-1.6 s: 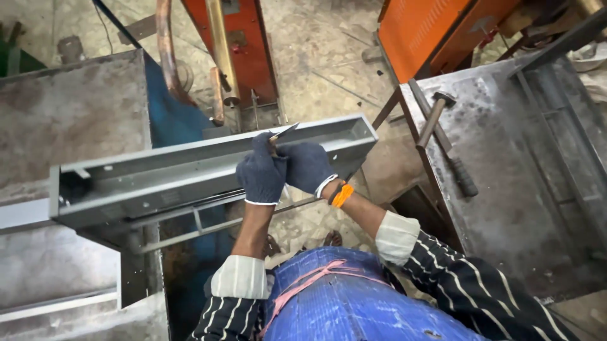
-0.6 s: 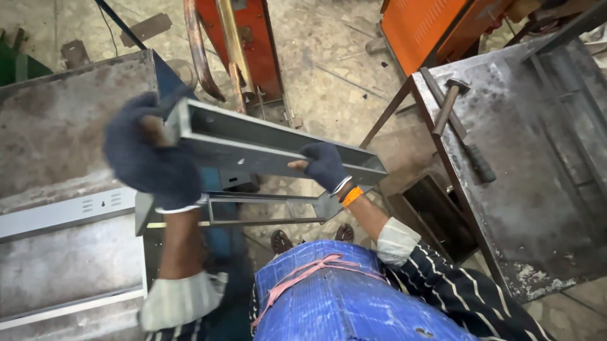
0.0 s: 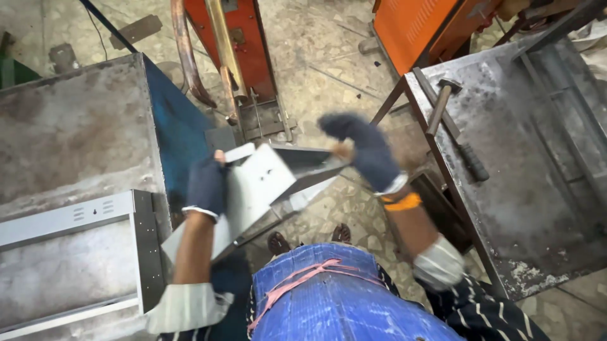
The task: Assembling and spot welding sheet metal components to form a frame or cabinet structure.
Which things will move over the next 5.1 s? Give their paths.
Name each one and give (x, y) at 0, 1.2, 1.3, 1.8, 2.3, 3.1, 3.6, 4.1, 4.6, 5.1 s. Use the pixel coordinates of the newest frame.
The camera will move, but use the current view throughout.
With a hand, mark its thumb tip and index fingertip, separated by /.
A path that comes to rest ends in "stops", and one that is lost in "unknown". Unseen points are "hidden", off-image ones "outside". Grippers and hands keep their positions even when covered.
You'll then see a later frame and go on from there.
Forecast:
gray sheet metal frame: (254, 194) (239, 204) (241, 204) (255, 203) (227, 201) (192, 193) (194, 172) (197, 162) (191, 169) (185, 184)
small flat metal strip: (239, 152) (237, 158) (237, 157) (252, 158) (208, 153) (176, 151) (177, 120) (172, 109) (175, 126) (192, 146)
left hand: (222, 151)/(229, 168) (220, 155)/(224, 169) (220, 155)/(223, 169) (234, 156)/(239, 171) (186, 154)/(200, 164) (149, 153)/(166, 167) (154, 117)/(163, 137) (149, 109)/(162, 120) (153, 122)/(166, 138) (180, 143)/(179, 143)
right hand: (329, 146)/(326, 122) (363, 81)/(359, 70) (366, 81)/(362, 71) (354, 88)/(350, 73) (265, 150)/(265, 133) (219, 181)/(224, 125) (209, 155)/(221, 92) (213, 141)/(220, 84) (211, 146)/(223, 92) (205, 153)/(212, 146)

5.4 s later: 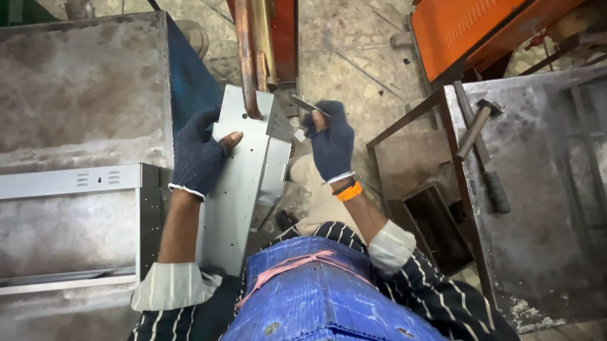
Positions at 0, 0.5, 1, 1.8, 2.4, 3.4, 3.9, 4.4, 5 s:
gray sheet metal frame: (237, 178) (242, 181) (243, 181) (240, 172) (241, 174) (241, 179) (243, 159) (219, 132) (246, 158)
small flat metal strip: (308, 106) (290, 105) hidden hidden hidden hidden hidden hidden hidden
left hand: (240, 134)/(227, 112) (243, 138)/(234, 114) (245, 137)/(236, 111) (240, 126)/(232, 106) (241, 132)/(232, 108) (243, 142)/(232, 119) (249, 111)/(244, 89) (237, 87)/(228, 87) (230, 103)/(226, 123)
right hand: (317, 110)/(316, 108) (305, 113)/(298, 102) (283, 99)/(273, 90) (286, 107)/(272, 85) (285, 110)/(275, 94) (276, 142)/(286, 106) (279, 117)/(294, 79) (274, 141)/(286, 94) (296, 126)/(298, 104)

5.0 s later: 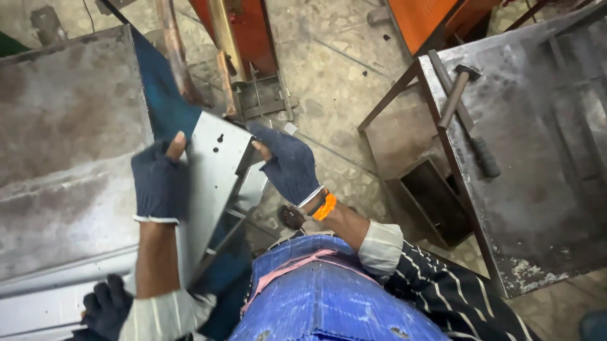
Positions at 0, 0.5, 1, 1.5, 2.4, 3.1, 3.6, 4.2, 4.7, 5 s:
gray sheet metal frame: (211, 189) (299, 200) (436, 200) (460, 182) (446, 178) (443, 175) (393, 196) (306, 222) (251, 208) (235, 194)
wooden-handled hammer: (455, 96) (455, 96) (455, 96) (466, 100) (493, 179) (473, 164) (478, 103) (479, 122) stops
small flat metal strip: hidden hidden (443, 144) (436, 133) (424, 115) (415, 115) (369, 148) (270, 183) (199, 154) (193, 141)
left hand: (184, 135)/(186, 155) (283, 145)/(277, 159) (440, 145)/(433, 132) (453, 120)/(438, 123) (437, 116)/(426, 117) (431, 115)/(416, 120) (386, 141)/(372, 142) (286, 176)/(277, 177) (218, 146)/(214, 165) (212, 135)/(207, 143)
right hand: (258, 147)/(255, 125) (356, 162)/(355, 153) (458, 134)/(460, 129) (467, 118)/(480, 120) (556, 156)/(517, 160) (514, 128)/(487, 141) (469, 114)/(485, 95) (389, 142)/(391, 123) (291, 180)/(288, 132) (286, 174)/(283, 128)

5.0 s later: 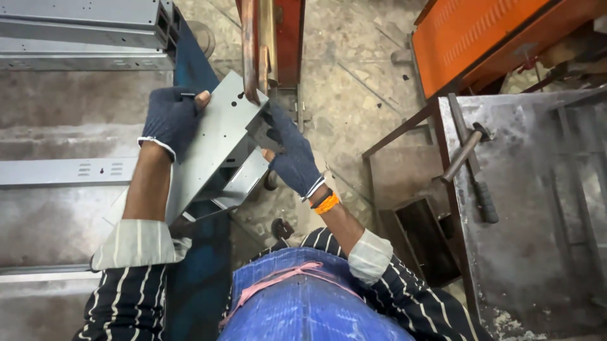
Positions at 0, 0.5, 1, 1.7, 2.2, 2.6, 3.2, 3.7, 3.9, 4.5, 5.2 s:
gray sheet metal frame: (213, 152) (219, 151) (223, 188) (514, 250) outside outside (587, 185) stops
gray sheet metal frame: (59, 218) (59, 218) (59, 218) (59, 218) (59, 218) (59, 218) (59, 218) (59, 218) (66, 249) (204, 227) (415, 262)
small flat metal strip: (189, 96) (191, 98) (200, 131) (461, 146) (538, 188) (499, 192) (352, 197) (129, 227) (160, 222) (318, 197) (339, 226)
left hand: (207, 94)/(202, 103) (213, 102)/(198, 115) (236, 129)/(233, 148) (513, 146)/(501, 137) (581, 189)/(563, 193) (539, 187)/(523, 193) (370, 193)/(373, 196) (138, 222)/(116, 223) (150, 221)/(130, 227) (323, 194)/(312, 188) (351, 219)/(349, 211)
right hand: (267, 149)/(274, 104) (282, 161)/(282, 114) (296, 183)/(295, 165) (522, 286)/(554, 289) outside outside (565, 168)/outside (352, 211)/(353, 191) (349, 212)/(349, 193) (327, 181)/(326, 168) (359, 184)/(343, 173)

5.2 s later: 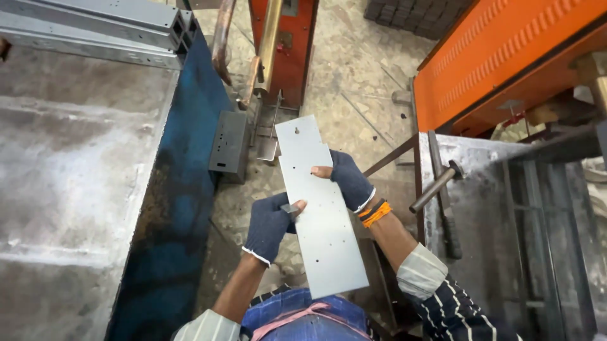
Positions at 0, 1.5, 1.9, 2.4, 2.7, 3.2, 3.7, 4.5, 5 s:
gray sheet metal frame: (321, 208) (252, 157) (255, 155) (256, 158) (257, 156) (254, 158) (250, 156) (254, 157) (266, 159)
small flat metal strip: (290, 208) (199, 149) (210, 90) hidden hidden hidden hidden hidden hidden
left hand: (302, 202)/(304, 198) (204, 152)/(210, 125) (210, 93)/(210, 87) (228, 95)/(232, 83) (235, 96)/(231, 86) (236, 93)/(235, 82) (238, 96)/(232, 66) (223, 91)/(235, 78) (227, 88)/(238, 78)
right hand: (315, 171)/(306, 161) (245, 160)/(254, 101) (249, 161)/(252, 101) (247, 166)/(250, 104) (247, 165)/(249, 104) (244, 163)/(250, 102) (242, 164)/(247, 106) (242, 164)/(247, 105) (242, 158)/(244, 104)

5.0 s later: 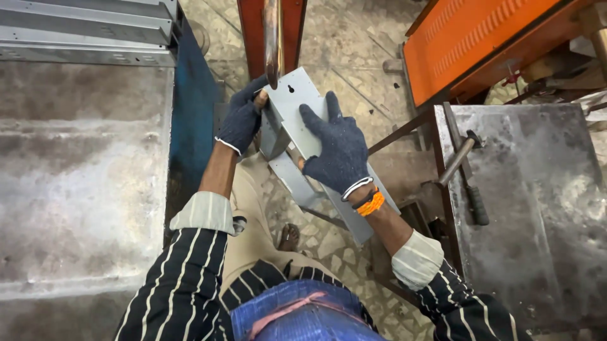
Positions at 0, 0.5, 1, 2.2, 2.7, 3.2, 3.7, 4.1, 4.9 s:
gray sheet metal frame: (318, 159) (319, 154) (318, 154) (320, 155) (318, 154) (314, 144) (342, 133) (347, 121) (350, 123)
left hand: (269, 91)/(273, 78) (271, 87)/(275, 77) (273, 90)/(277, 82) (298, 111)/(273, 86) (297, 111)/(272, 82) (289, 99)/(263, 72) (302, 119)/(272, 88) (308, 117)/(272, 93) (306, 125)/(269, 100)
right hand: (304, 164)/(302, 108) (306, 164)/(303, 106) (307, 163)/(303, 106) (307, 165)/(304, 107) (306, 161)/(303, 106) (299, 150)/(295, 96) (335, 147)/(310, 97) stops

